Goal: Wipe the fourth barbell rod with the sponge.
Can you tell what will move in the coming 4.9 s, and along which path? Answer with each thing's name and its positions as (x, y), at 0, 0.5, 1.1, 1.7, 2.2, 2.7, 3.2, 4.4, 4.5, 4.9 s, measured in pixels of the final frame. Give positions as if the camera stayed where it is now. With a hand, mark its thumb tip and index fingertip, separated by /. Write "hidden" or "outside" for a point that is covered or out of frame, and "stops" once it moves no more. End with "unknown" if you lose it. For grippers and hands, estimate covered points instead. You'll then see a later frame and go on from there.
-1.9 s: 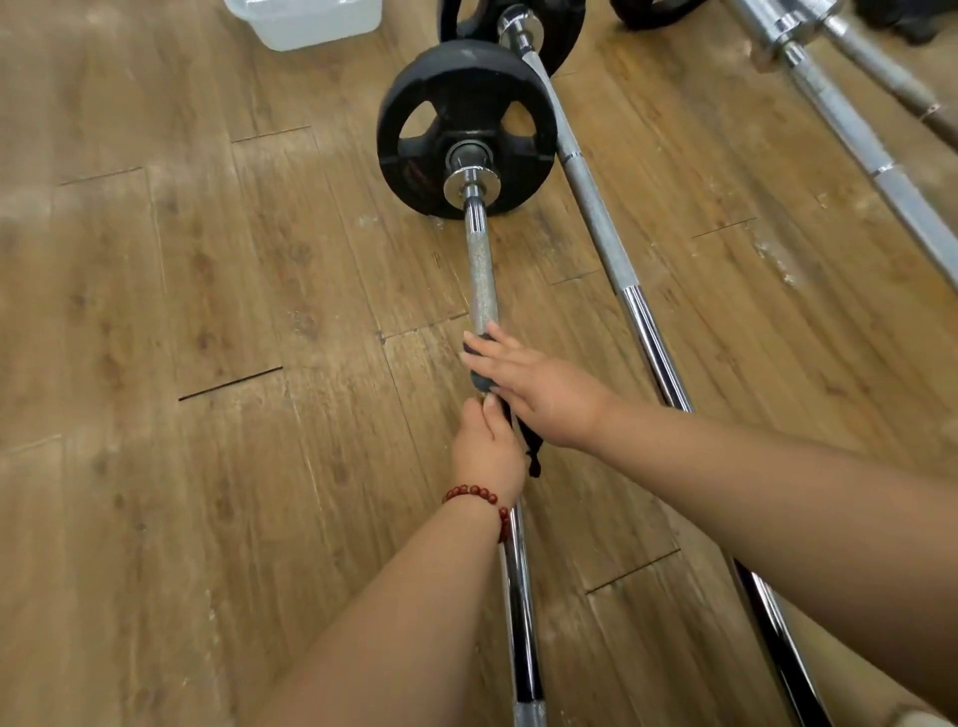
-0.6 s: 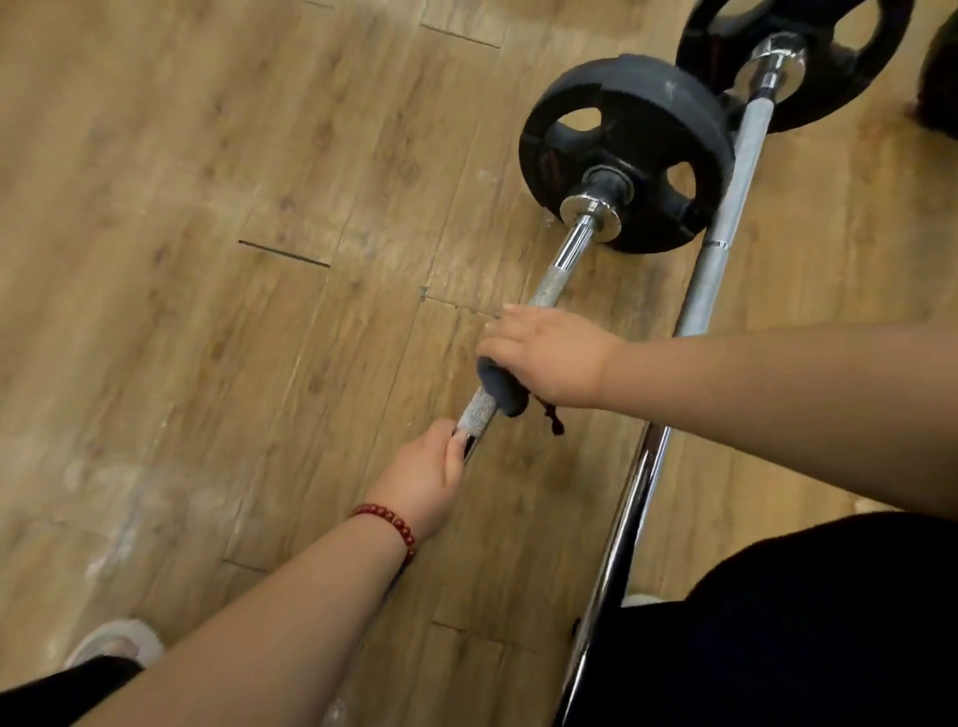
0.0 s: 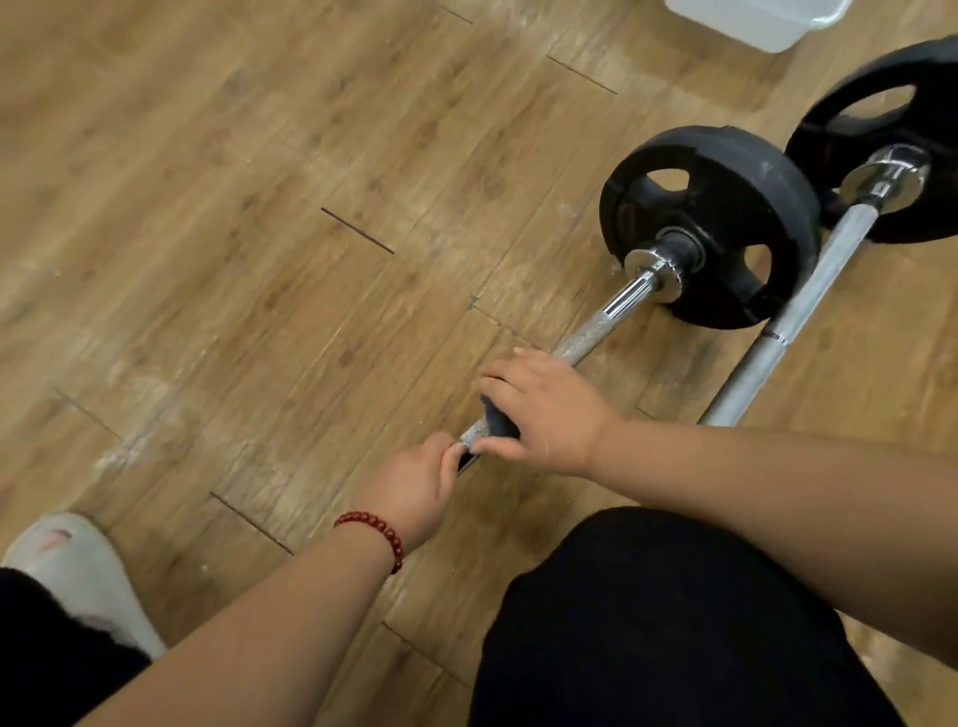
dark gray and yellow cleaning cloth: (503, 415) (532, 400) (574, 351) (560, 371) (530, 390) (505, 428) (526, 384) (553, 369) (539, 378) (591, 328)
left hand: (458, 439)/(454, 457) (460, 441)/(459, 453) (475, 431)/(477, 442) (467, 419)/(469, 431) (469, 422)/(451, 442) (467, 421)/(443, 441) (464, 416)/(446, 437) (471, 427)/(451, 442) (470, 428)/(450, 443) (472, 424)/(459, 437)
right hand: (473, 442)/(489, 400) (542, 390)/(519, 369) (571, 346)/(599, 306) (604, 328)/(549, 325) (556, 337)/(523, 337) (525, 369)/(492, 380) (537, 321)/(532, 337) (555, 318)/(529, 330) (544, 323)/(520, 339) (598, 272)/(581, 287)

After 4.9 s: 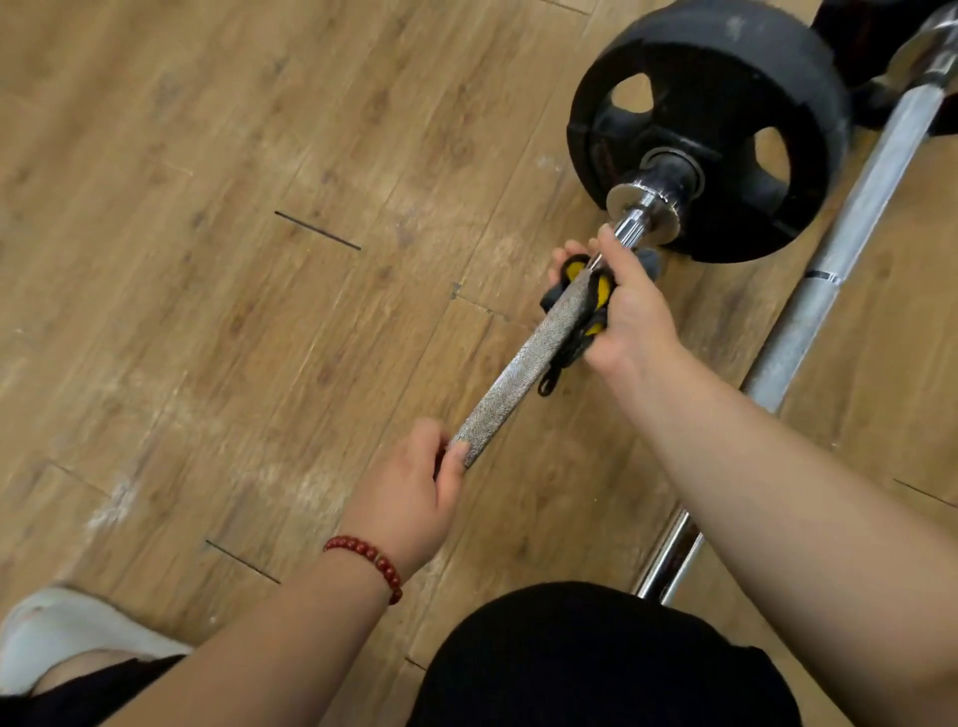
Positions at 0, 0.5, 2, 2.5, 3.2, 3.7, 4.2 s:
dark gray and yellow cleaning cloth: (590, 303) (598, 281) (610, 191) (660, 197) (634, 260) (621, 252) (602, 286)
left hand: (462, 440)/(451, 455) (564, 308)/(538, 338) (565, 312)/(536, 343) (577, 320)/(550, 345) (565, 308)/(539, 342) stops
right hand: (589, 232)/(570, 255) (587, 214)/(576, 240) (605, 195)/(623, 145) (645, 211)/(713, 166) (668, 183)/(621, 203) (696, 169)/(630, 182) (596, 194)/(592, 220)

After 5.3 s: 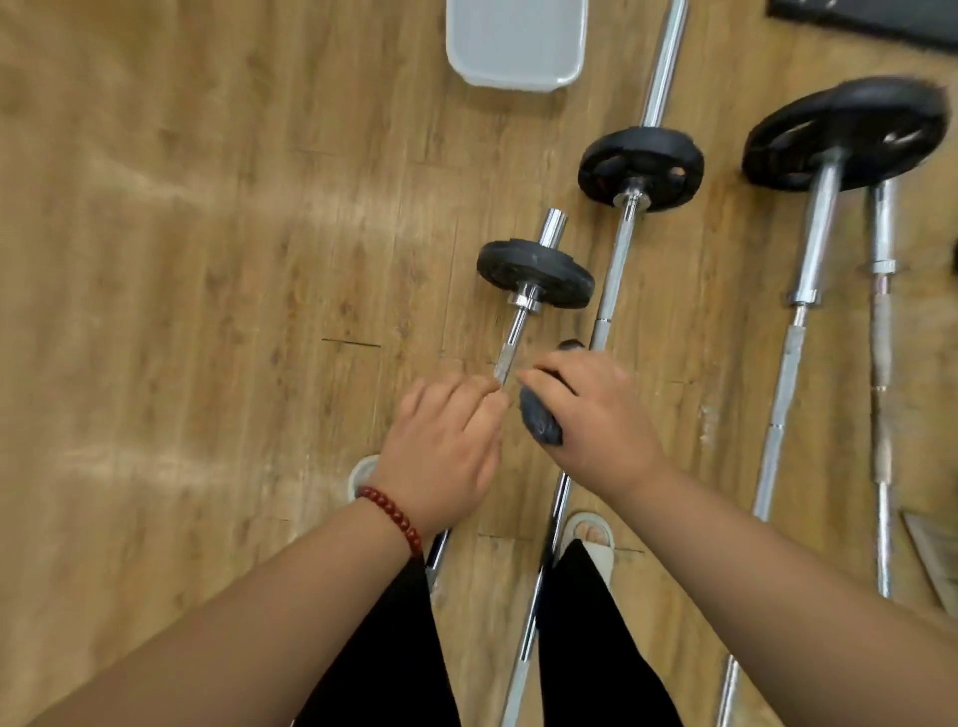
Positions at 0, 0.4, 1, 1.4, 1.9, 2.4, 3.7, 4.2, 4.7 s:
dark gray and yellow cleaning cloth: (545, 405) (751, 510) outside (902, 15) (614, 180) (549, 220) (566, 211) (562, 218) (567, 242)
left hand: (491, 433)/(499, 398) (561, 553)/(598, 436) outside outside (563, 133)/(562, 126) (520, 209)/(520, 207) (518, 224)/(524, 252) (541, 226)/(536, 247) (546, 224)/(544, 254)
right hand: (530, 408)/(526, 380) (692, 543)/(662, 452) outside (888, 23)/outside (618, 195)/(610, 170) (547, 229)/(545, 211) (552, 240)/(539, 235) (556, 236)/(548, 217) (566, 211)/(562, 199)

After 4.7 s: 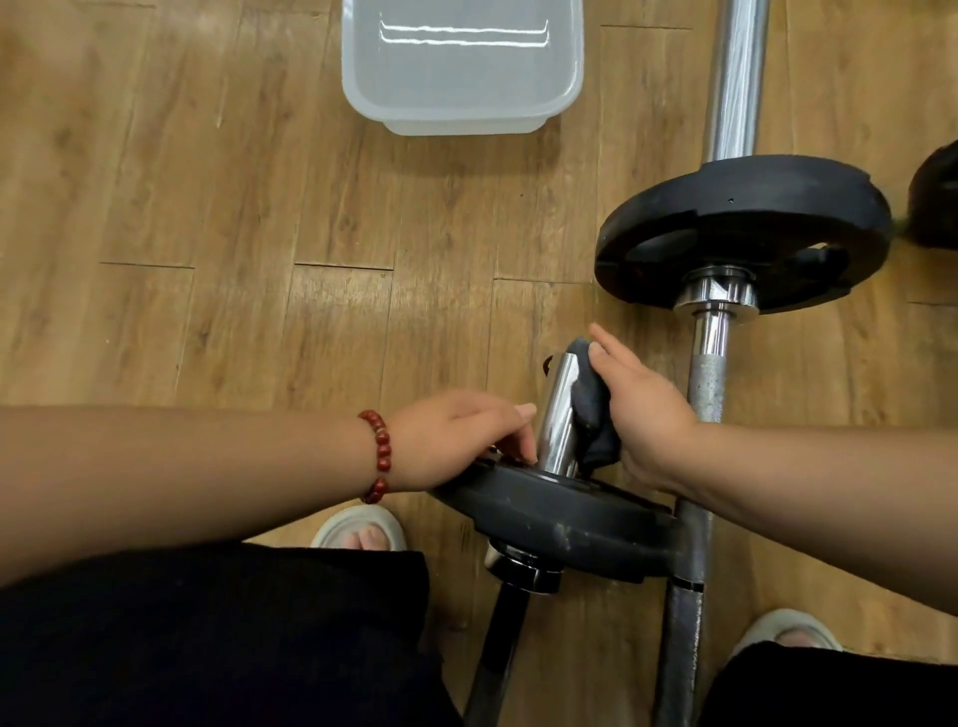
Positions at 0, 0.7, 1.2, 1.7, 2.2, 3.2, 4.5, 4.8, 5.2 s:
dark gray and yellow cleaning cloth: (591, 405) (562, 404) (543, 384) (550, 387) (571, 396) (569, 388) (573, 401) (585, 370) (819, 226)
left hand: (533, 397)/(537, 457) (473, 395)/(482, 433) (422, 398)/(455, 415) (435, 394)/(471, 416) (457, 400)/(489, 429) (447, 389)/(481, 416) (468, 390)/(480, 430) (484, 342)/(481, 376) unknown
right hand: (582, 340)/(573, 315) (583, 339)/(562, 375) (519, 346)/(547, 332) (501, 365)/(508, 391) (523, 379)/(530, 412) (504, 422)/(523, 425) (536, 420)/(560, 433) (580, 392)/(572, 326) unknown

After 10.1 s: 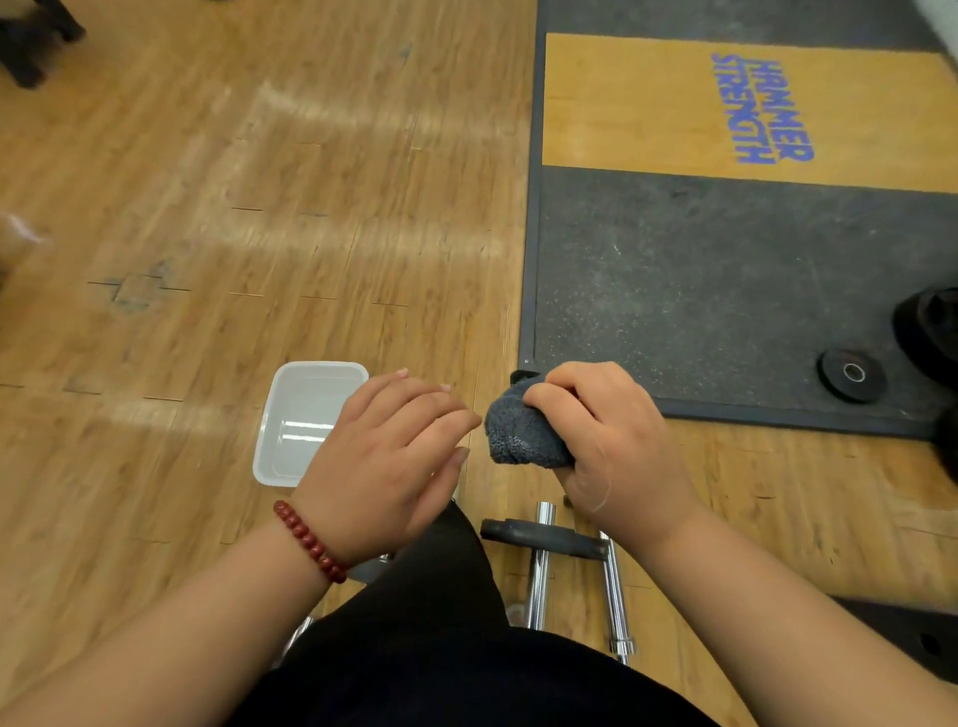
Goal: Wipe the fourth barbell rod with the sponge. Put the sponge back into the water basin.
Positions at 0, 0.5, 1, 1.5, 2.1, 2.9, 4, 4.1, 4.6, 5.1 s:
dark gray and yellow cleaning cloth: (525, 424) (392, 198) (316, 125) (251, 86) (207, 166) (169, 218) (163, 123) (162, 122) (178, 181) (203, 207)
left hand: (461, 446)/(471, 416) (350, 186)/(363, 187) (277, 89)/(292, 99) (208, 72)/(219, 72) (165, 165)/(181, 155) (139, 191)/(116, 182) (171, 166)/(127, 190) (182, 143)/(130, 148) (134, 178)/(142, 174) (159, 215)/(165, 212)
right hand: (547, 423)/(533, 396) (402, 197)/(395, 180) (324, 130)/(313, 105) (246, 81)/(252, 70) (203, 147)/(188, 147) (166, 196)/(165, 218) (146, 133)/(141, 124) (146, 141)/(126, 132) (146, 148)/(191, 198) (190, 195)/(166, 198)

